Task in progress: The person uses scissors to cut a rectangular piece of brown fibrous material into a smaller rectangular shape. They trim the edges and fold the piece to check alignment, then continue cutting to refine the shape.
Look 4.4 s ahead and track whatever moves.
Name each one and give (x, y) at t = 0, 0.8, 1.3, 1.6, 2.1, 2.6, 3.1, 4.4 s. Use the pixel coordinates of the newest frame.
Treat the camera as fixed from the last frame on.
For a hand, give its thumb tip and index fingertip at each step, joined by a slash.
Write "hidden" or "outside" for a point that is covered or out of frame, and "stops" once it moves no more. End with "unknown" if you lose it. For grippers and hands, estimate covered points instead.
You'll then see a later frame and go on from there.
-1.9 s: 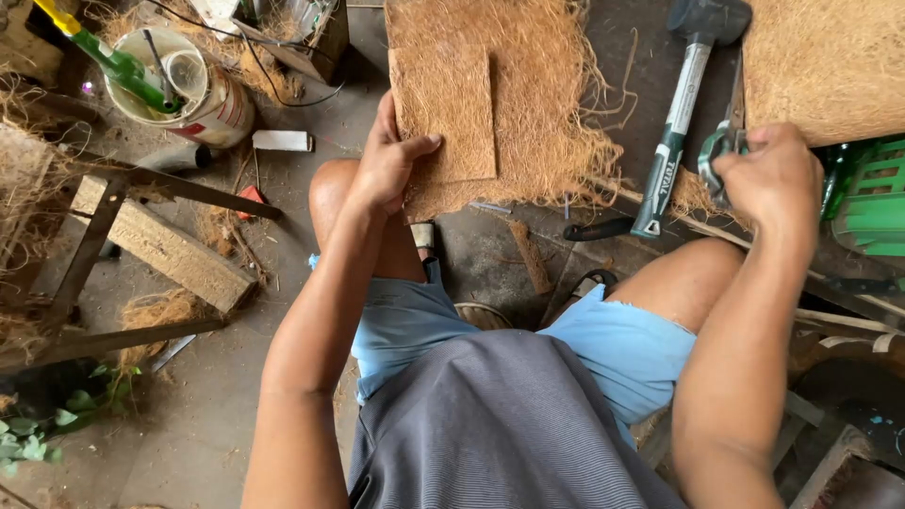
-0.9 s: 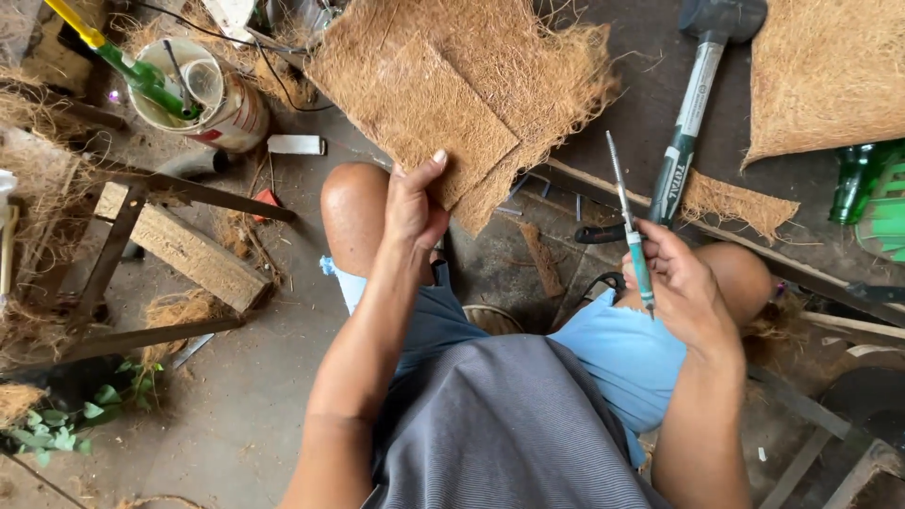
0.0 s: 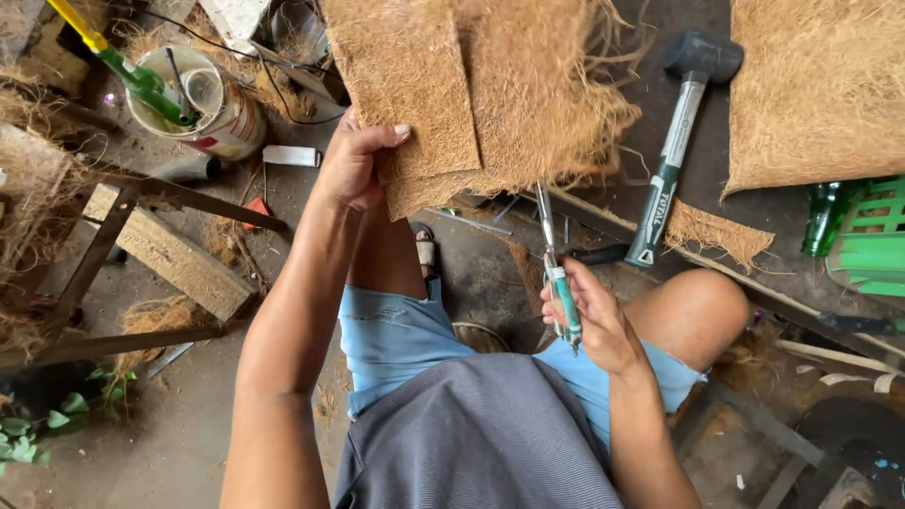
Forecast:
teal-handled scissors: (554, 266) (546, 247) (536, 246) (537, 248) (541, 248) (541, 250) (544, 247) (552, 237)
small rectangular coir piece: (413, 92) (415, 93) (414, 94) (414, 96) (412, 94) (416, 99) (420, 96) (441, 110)
large coir sheet: (502, 88) (498, 82) (496, 87) (496, 89) (495, 88) (499, 94) (505, 93) (527, 93)
left hand: (406, 133)/(394, 102) (417, 120)/(404, 95) (420, 119)/(408, 92) (422, 120)/(409, 93) (412, 124)/(404, 96) (417, 130)/(408, 96) (419, 129)/(408, 102) (444, 138)/(429, 113)
right hand: (552, 308)/(551, 264) (542, 287)/(543, 248) (532, 289)/(533, 250) (534, 289)/(536, 248) (538, 295)/(533, 258) (544, 294)/(536, 253) (540, 289)/(542, 246) (546, 281)/(549, 235)

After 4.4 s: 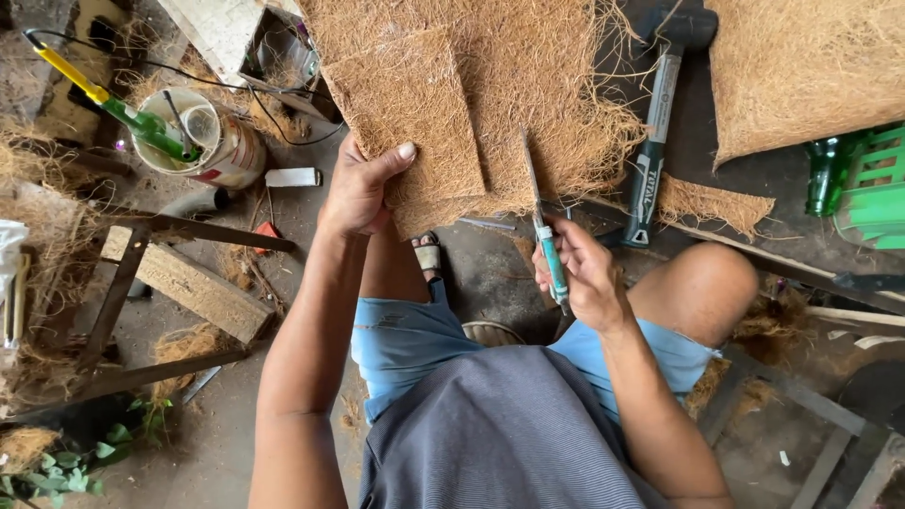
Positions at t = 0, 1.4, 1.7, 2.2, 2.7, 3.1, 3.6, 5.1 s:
teal-handled scissors: (542, 226) (550, 214) (554, 211) (562, 211) (579, 206) (576, 213) stops
small rectangular coir piece: (410, 116) (431, 142) (440, 146) (453, 143) (472, 149) (468, 155) (468, 156) (478, 164)
large coir sheet: (492, 88) (499, 98) (505, 104) (517, 104) (528, 93) (528, 99) (528, 101) (535, 112)
left hand: (416, 143)/(399, 121) (437, 164)/(425, 144) (445, 171)/(433, 151) (442, 179)/(437, 133) (441, 107)/(423, 83) (433, 104)/(418, 84) (432, 106)/(416, 83) (445, 118)/(428, 98)
right hand: (540, 271)/(539, 225) (544, 253)/(554, 216) (548, 250)/(560, 213) (558, 252)/(570, 213) (575, 255)/(586, 213) stops

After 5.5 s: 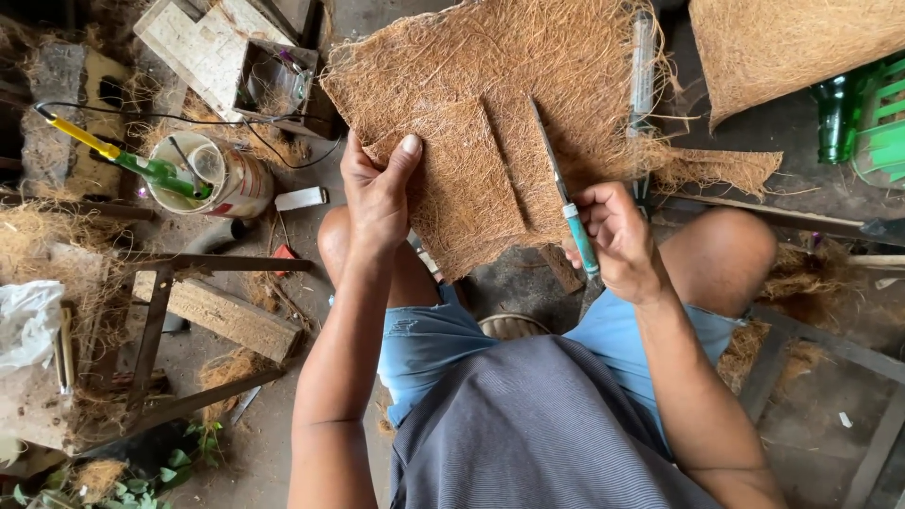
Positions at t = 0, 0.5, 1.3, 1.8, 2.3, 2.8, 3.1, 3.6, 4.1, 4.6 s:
teal-handled scissors: (567, 201) (570, 196) (578, 194) (580, 185) (580, 186) (579, 188) (580, 188) (581, 171) (578, 162) (577, 130)
small rectangular coir piece: (452, 173) (463, 181) (476, 189) (484, 195) (486, 195) (488, 198) (491, 200) (501, 214) (502, 210) (494, 192)
large coir sheet: (501, 110) (510, 120) (520, 128) (527, 132) (528, 136) (527, 138) (527, 142) (524, 140) (524, 137) (503, 128)
left hand: (411, 133)/(390, 116) (423, 138)/(407, 128) (438, 142)/(425, 133) (451, 150)/(435, 138) (453, 152)/(438, 141) (454, 155)/(439, 144) (455, 158)/(441, 145) (471, 168)/(457, 154) (476, 162)/(463, 149) (463, 165)/(445, 144)
right hand: (565, 244)/(578, 202) (566, 241)/(579, 197) (572, 232)/(587, 193) (576, 224)/(589, 183) (571, 225)/(584, 190) (572, 228)/(587, 193) (573, 228)/(589, 191) (576, 213)/(591, 176) (574, 199)/(589, 170) (572, 172)/(588, 150)

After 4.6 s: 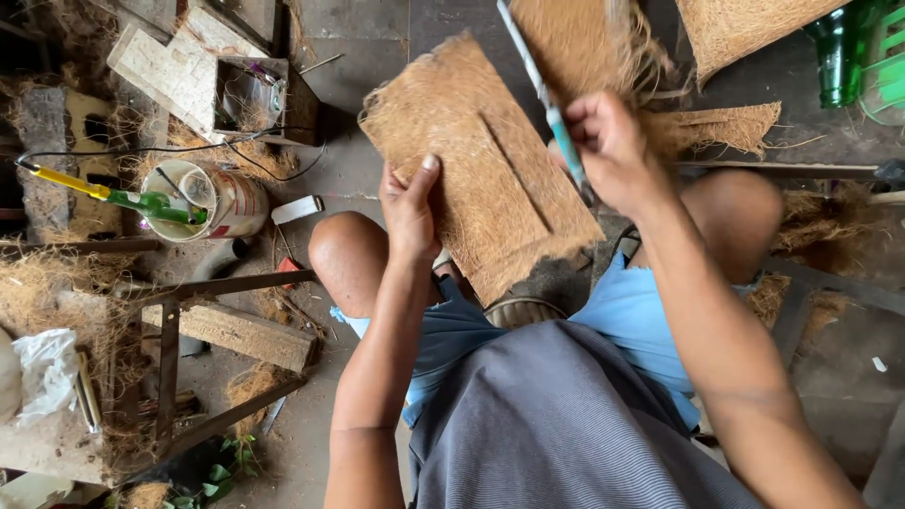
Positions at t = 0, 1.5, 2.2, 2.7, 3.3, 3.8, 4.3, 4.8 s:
teal-handled scissors: (550, 107) (527, 42) stops
small rectangular coir piece: (474, 184) (482, 139) (476, 148) (478, 140) (472, 128) (470, 139) (478, 145) (476, 137)
large coir sheet: (474, 116) (436, 91) (432, 108) (420, 107) (402, 121) (433, 97) (428, 106) (417, 111)
left hand: (436, 161)/(417, 141) (471, 170)/(443, 171) (493, 184)/(493, 201) (502, 189)/(477, 211) (487, 181)/(466, 203) (488, 180)/(471, 189) (480, 184)/(457, 194) (489, 183)/(466, 193)
right hand: (552, 152)/(566, 126) (528, 122)/(520, 97) (511, 114)/(515, 112) (526, 122)/(526, 93) (517, 116)/(523, 84) (511, 138)/(505, 125) (514, 129)/(512, 98) (513, 118)/(520, 91)

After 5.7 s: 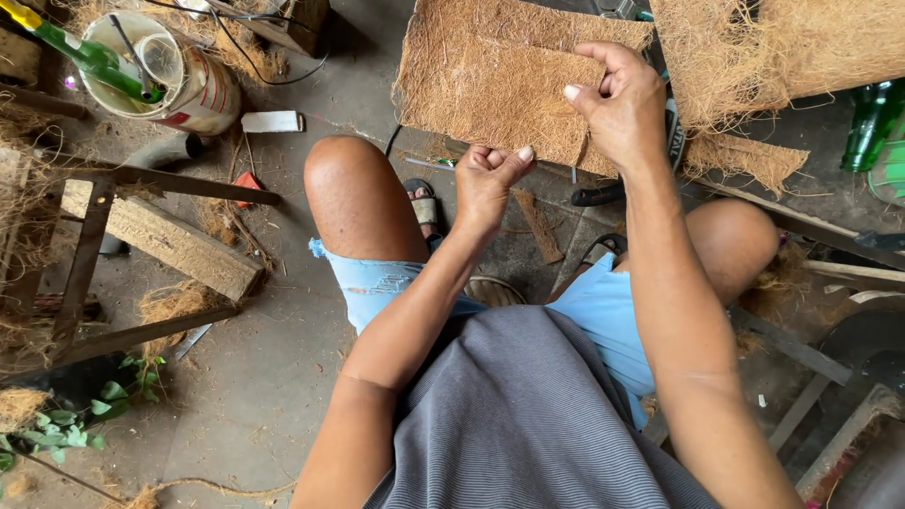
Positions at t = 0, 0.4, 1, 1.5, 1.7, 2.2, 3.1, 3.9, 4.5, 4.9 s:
small rectangular coir piece: (529, 99) (529, 99) (528, 100) (527, 100) (528, 101) (529, 100) (528, 101) (527, 101) (546, 120) (567, 120)
large coir sheet: (474, 49) (473, 50) (474, 52) (474, 51) (476, 51) (478, 51) (478, 52) (478, 52) (511, 37) (541, 29)
left hand: (528, 152)/(495, 160) (528, 151)/(502, 159) (551, 157)/(515, 168) (552, 155)/(513, 168) (521, 147)/(514, 166) (490, 134)/(495, 155) (537, 148)/(519, 165) (548, 141)/(518, 163) (536, 180)/(520, 191) (485, 161)/(488, 172)
right hand: (572, 93)/(578, 50) (571, 93)/(579, 50) (568, 94)/(577, 50) (575, 89)/(581, 50) (573, 90)/(580, 52) (574, 90)/(583, 52) (573, 89)/(582, 51) (574, 89)/(585, 48) (578, 133)/(640, 80) (611, 152)/(659, 131)

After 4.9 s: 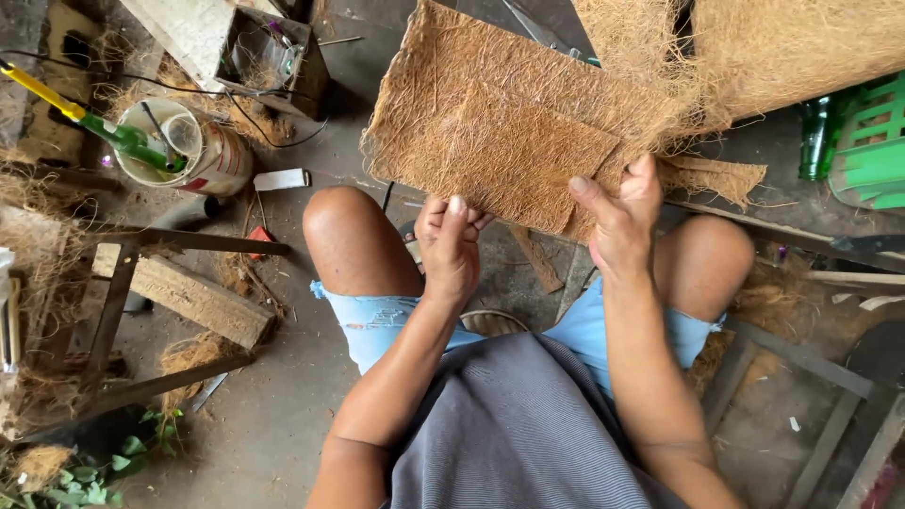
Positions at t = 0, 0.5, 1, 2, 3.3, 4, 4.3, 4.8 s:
small rectangular coir piece: (529, 158) (529, 163) (506, 191) (498, 187) (454, 142) (475, 147) (506, 136) (525, 170)
large coir sheet: (495, 85) (494, 89) (484, 127) (501, 113) (413, 103) (447, 98) (470, 97) (493, 212)
left hand: (456, 200)/(462, 209) (447, 187)/(455, 202) (447, 180)/(459, 186) (460, 180)/(465, 167) (428, 162)/(413, 168) (474, 179)/(476, 183) (522, 273)/(529, 251) (464, 157)/(431, 150)
right hand: (575, 183)/(616, 161) (614, 159)/(716, 125) (533, 155)/(548, 155) (534, 150)/(554, 151) (565, 192)/(594, 155) (524, 175)/(520, 178) (570, 159)/(573, 147) (587, 123)/(586, 114)

